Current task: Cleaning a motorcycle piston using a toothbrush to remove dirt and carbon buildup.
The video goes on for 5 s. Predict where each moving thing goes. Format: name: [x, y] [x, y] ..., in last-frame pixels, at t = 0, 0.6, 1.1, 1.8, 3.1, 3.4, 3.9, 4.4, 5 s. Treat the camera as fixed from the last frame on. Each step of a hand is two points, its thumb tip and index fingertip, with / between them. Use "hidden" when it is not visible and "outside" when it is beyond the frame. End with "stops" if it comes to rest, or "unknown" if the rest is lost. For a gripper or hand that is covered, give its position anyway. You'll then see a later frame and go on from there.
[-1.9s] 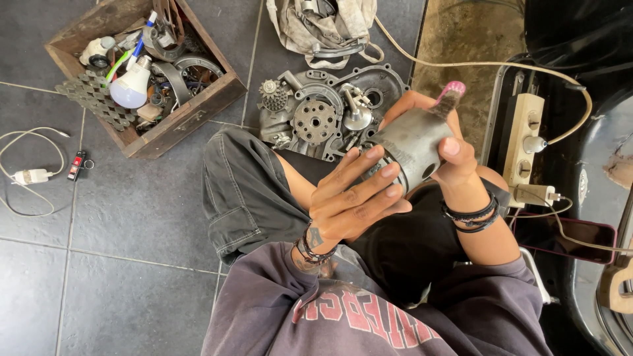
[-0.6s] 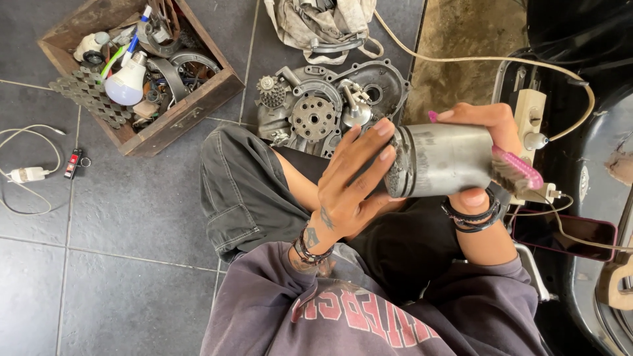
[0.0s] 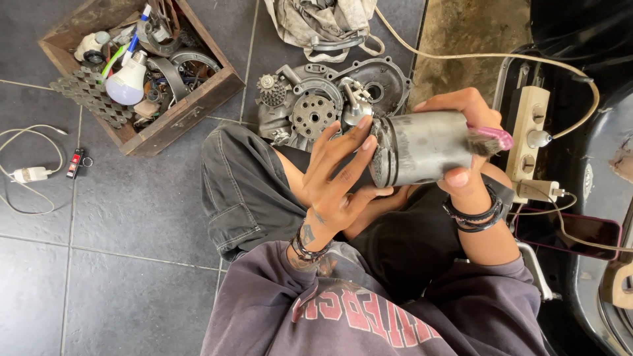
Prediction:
grey metal piston: [420, 149] [404, 143] [419, 152] [412, 150] [411, 160] [407, 161] [407, 162] [409, 164] [410, 169]
pink toothbrush: [485, 136] [461, 119] [474, 121] [463, 119] [467, 139] [466, 140] [460, 142] [462, 151] [436, 128]
left hand: [396, 188]/[378, 135] [386, 192]/[372, 154] [418, 204]/[381, 148] [407, 198]/[376, 141] [404, 205]/[368, 163] [400, 203]/[358, 164] [403, 202]/[356, 139] [425, 178]/[382, 198] [406, 213]/[402, 133]
right hand: [461, 181]/[427, 106] [445, 168]/[395, 104] [468, 172]/[407, 111] [458, 171]/[398, 109] [456, 188]/[400, 118] [456, 188]/[401, 121] [445, 203]/[406, 116] [445, 209]/[413, 117] [467, 171]/[397, 118]

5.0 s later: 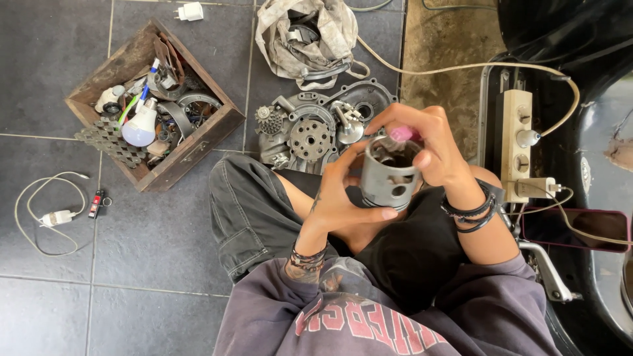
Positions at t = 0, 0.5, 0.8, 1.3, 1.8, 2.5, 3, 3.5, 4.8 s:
grey metal piston: [390, 174] [344, 175] [344, 170] [344, 174] [343, 168] [346, 161] [344, 164] [340, 158] [333, 156]
pink toothbrush: [402, 133] [420, 134] [408, 139] [406, 178] [407, 132] [393, 152] [402, 142] [409, 136] [419, 132]
left hand: [395, 216]/[382, 144] [319, 215]/[346, 118] [307, 207]/[331, 113] [313, 221]/[341, 130] [382, 190]/[322, 114] [338, 178]/[325, 117] [325, 180]/[310, 116] [312, 168]/[304, 116] [309, 176]/[300, 118]
right hand: [428, 166]/[372, 130] [441, 132]/[410, 130] [407, 142]/[403, 142] [393, 189]/[397, 186] [395, 144]/[401, 145] [367, 192]/[381, 168] [375, 176]/[387, 151] [383, 171]/[395, 150] [384, 154]/[408, 140]

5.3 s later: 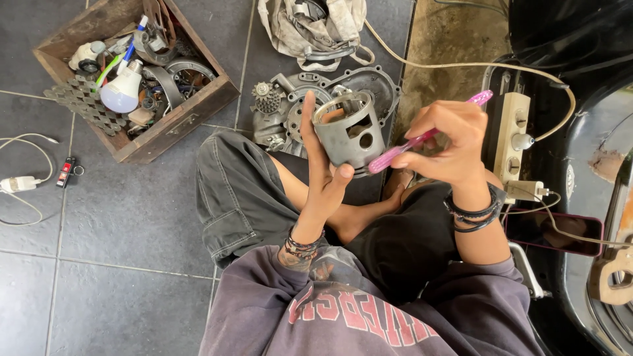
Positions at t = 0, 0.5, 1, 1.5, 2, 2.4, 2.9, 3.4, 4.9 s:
grey metal piston: [349, 135] [346, 137] [345, 139] [346, 139] [341, 141] [345, 138] [342, 150] [338, 155] [348, 156]
pink toothbrush: [428, 134] [432, 133] [434, 134] [425, 143] [438, 139] [431, 143] [438, 143] stops
left hand: [346, 170]/[302, 96] [344, 163]/[306, 98] [335, 154]/[309, 98] [354, 163]/[319, 111] [345, 160]/[317, 111] [352, 159]/[319, 112] [328, 166]/[320, 111] [311, 175]/[317, 114] [354, 189]/[322, 120]
right hand: [390, 161]/[410, 138] [386, 161]/[413, 137] [385, 161]/[413, 138] [377, 173]/[405, 148] [386, 165]/[418, 144] [378, 170]/[409, 148] [390, 171]/[420, 146] [388, 170]/[420, 149] [396, 176]/[424, 152]

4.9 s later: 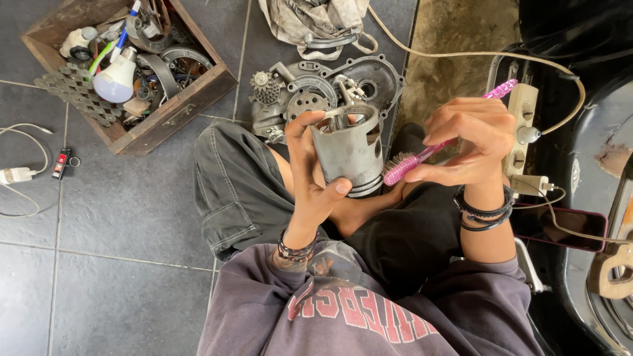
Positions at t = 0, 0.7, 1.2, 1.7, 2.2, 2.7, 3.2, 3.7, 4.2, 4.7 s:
grey metal piston: [349, 150] [350, 143] [337, 165] [344, 165] [351, 169] [368, 148] [357, 182] [359, 187] [371, 157] [365, 152]
pink toothbrush: [445, 140] [432, 149] [436, 147] [432, 150] [438, 153] [432, 151] [443, 151] [448, 150] [429, 155] [428, 150]
left hand: [355, 185]/[322, 113] [363, 173]/[323, 115] [314, 198]/[319, 128] [300, 196]/[334, 127] [318, 198]/[345, 107] [372, 190]/[350, 133] [316, 208]/[360, 159] [337, 223]/[364, 164] [383, 188]/[360, 142] [388, 187]/[359, 123]
right hand: [398, 171]/[428, 146] [385, 177]/[414, 152] [394, 180]/[422, 149] [396, 187]/[419, 154] [420, 191]/[431, 152] [399, 182]/[425, 147] [412, 183]/[437, 147] [414, 180]/[435, 147] [394, 188]/[420, 152] [381, 181]/[411, 150]

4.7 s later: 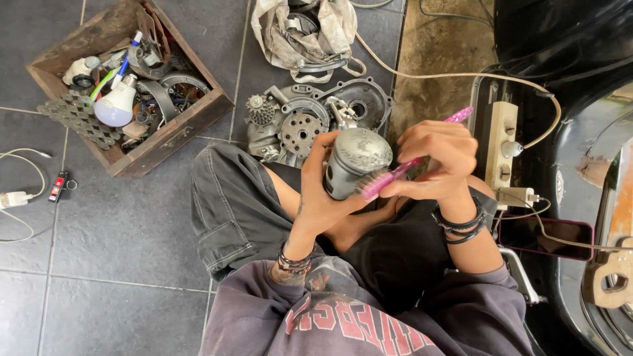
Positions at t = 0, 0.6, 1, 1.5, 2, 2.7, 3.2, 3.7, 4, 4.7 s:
grey metal piston: [357, 164] [347, 160] [356, 181] [356, 181] [339, 171] [341, 186] [334, 181] [334, 180] [336, 193] [335, 188]
pink toothbrush: [415, 160] [425, 150] [431, 137] [422, 142] [422, 157] [406, 167] [402, 168] [415, 164] [422, 159] [412, 162]
left hand: [380, 196]/[351, 137] [364, 188]/[342, 126] [365, 221]/[361, 155] [364, 218]/[361, 148] [349, 194]/[337, 151] [381, 213]/[340, 163] [341, 206]/[355, 171] [322, 202]/[328, 156] [325, 209]/[347, 162] [323, 207]/[331, 164]
right hand: [373, 191]/[400, 161] [382, 178]/[410, 151] [394, 157]/[416, 133] [392, 164]/[412, 152] [399, 193]/[406, 167] [376, 214]/[390, 180] [362, 213]/[382, 181] [377, 208]/[393, 175] [385, 200]/[402, 168] [384, 204]/[398, 171]

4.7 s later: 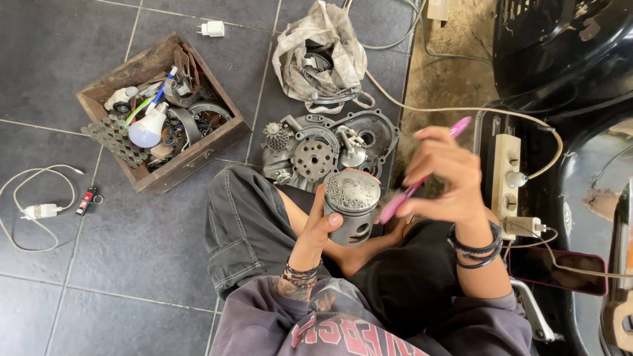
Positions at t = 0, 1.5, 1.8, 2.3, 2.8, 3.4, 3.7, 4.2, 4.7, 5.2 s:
pink toothbrush: [420, 178] [397, 197] [395, 199] [412, 183] [405, 191] [424, 179] [430, 175] [401, 203] [426, 188] [404, 209]
left hand: [338, 223]/[346, 184] [337, 215]/[365, 175] [337, 208]/[363, 172] [336, 217]/[362, 171] [340, 206]/[361, 166] [345, 204]/[366, 166] [345, 217]/[372, 174] [341, 221]/[370, 178] [344, 220]/[369, 177] [343, 214]/[368, 169]
right hand: [395, 216]/[408, 186] [374, 243]/[385, 212] [372, 248]/[383, 216] [389, 224]/[401, 196] [383, 235]/[394, 204] [381, 230]/[393, 202] [400, 210]/[418, 186] [372, 246]/[389, 224] [400, 212]/[417, 194] [378, 244]/[396, 222]

